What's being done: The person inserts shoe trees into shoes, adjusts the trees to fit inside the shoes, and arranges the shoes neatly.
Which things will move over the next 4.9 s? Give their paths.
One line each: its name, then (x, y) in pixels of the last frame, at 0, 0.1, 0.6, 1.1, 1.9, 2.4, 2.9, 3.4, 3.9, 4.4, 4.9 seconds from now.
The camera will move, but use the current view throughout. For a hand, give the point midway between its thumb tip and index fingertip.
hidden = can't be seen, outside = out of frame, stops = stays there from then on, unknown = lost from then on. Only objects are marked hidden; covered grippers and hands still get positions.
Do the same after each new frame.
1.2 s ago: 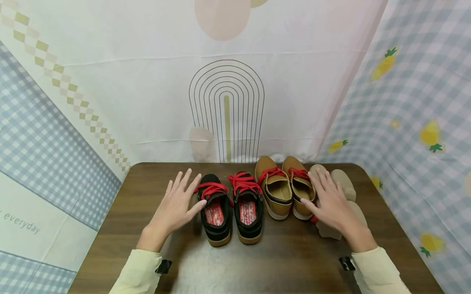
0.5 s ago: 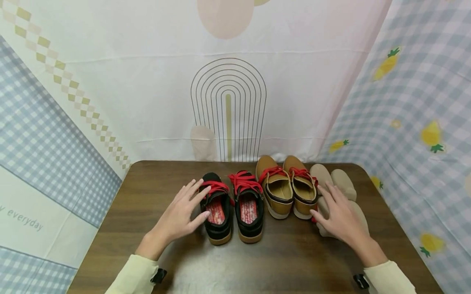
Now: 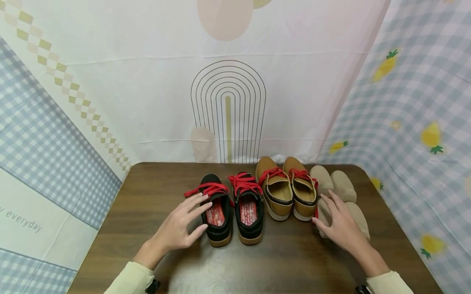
beige shoe tree: (325, 215) (325, 215) (325, 215) (325, 215) (325, 213) (326, 212) (326, 200) (326, 189) (306, 179) (281, 180) (257, 191)
left hand: (212, 214) (212, 217) (213, 225) stops
right hand: (318, 206) (319, 207) (322, 211) (324, 217) (325, 223) (330, 222) (335, 212) (338, 203) (322, 193) (297, 192) (274, 200)

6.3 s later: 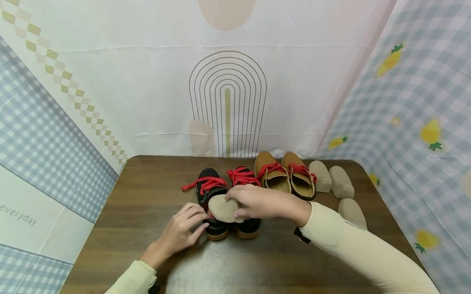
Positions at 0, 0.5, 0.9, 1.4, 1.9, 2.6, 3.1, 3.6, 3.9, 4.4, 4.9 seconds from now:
beige shoe tree: (225, 208) (218, 208) (215, 208) (217, 208) (217, 209) (215, 207) stops
right hand: (231, 208) (221, 207) (217, 206) (219, 201) (217, 202) stops

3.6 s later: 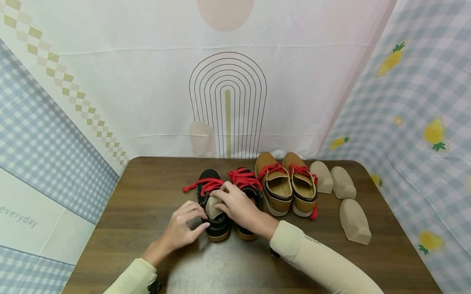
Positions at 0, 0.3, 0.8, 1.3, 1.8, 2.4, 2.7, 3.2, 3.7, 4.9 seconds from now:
left hand: (209, 221) (209, 221) (210, 221) (210, 221) (209, 220) (209, 220) (209, 220) (209, 220) (209, 220) (215, 212)
right hand: (214, 200) (215, 200) (215, 201) (214, 203) (215, 202) (215, 201) (216, 202) (217, 202) (218, 202) (249, 202)

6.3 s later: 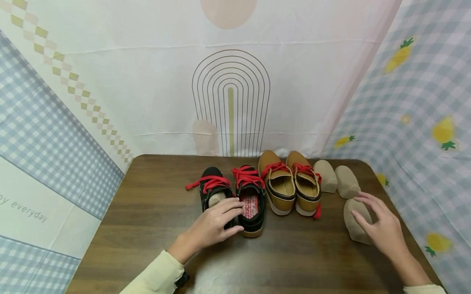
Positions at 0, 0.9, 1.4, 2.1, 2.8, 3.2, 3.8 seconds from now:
beige shoe tree: (357, 220) (358, 218) (359, 219) (358, 216) (347, 199) (332, 194) (308, 192)
right hand: (354, 206) (356, 222) (358, 226) (360, 223) (352, 206) (339, 202) (319, 198)

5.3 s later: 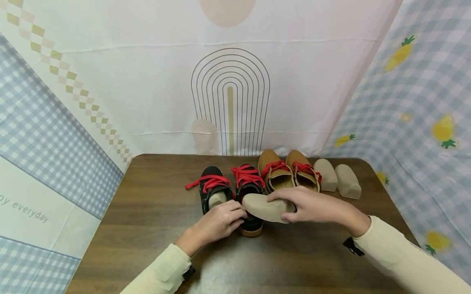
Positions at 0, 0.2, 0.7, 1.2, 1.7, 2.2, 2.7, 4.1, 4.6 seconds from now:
beige shoe tree: (268, 207) (264, 207) (257, 205) (253, 204) (249, 201) stops
right hand: (274, 208) (271, 207) (262, 204) (253, 204) (248, 199) (247, 194) (247, 193) (252, 193) (248, 195)

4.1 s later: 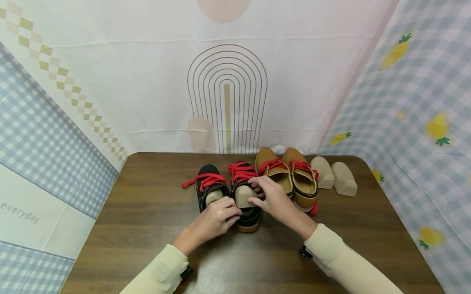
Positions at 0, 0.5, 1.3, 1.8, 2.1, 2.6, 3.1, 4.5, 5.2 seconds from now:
left hand: (243, 216) (243, 216) (243, 216) (243, 216) (244, 216) (244, 215) (243, 217) (243, 216) (216, 202)

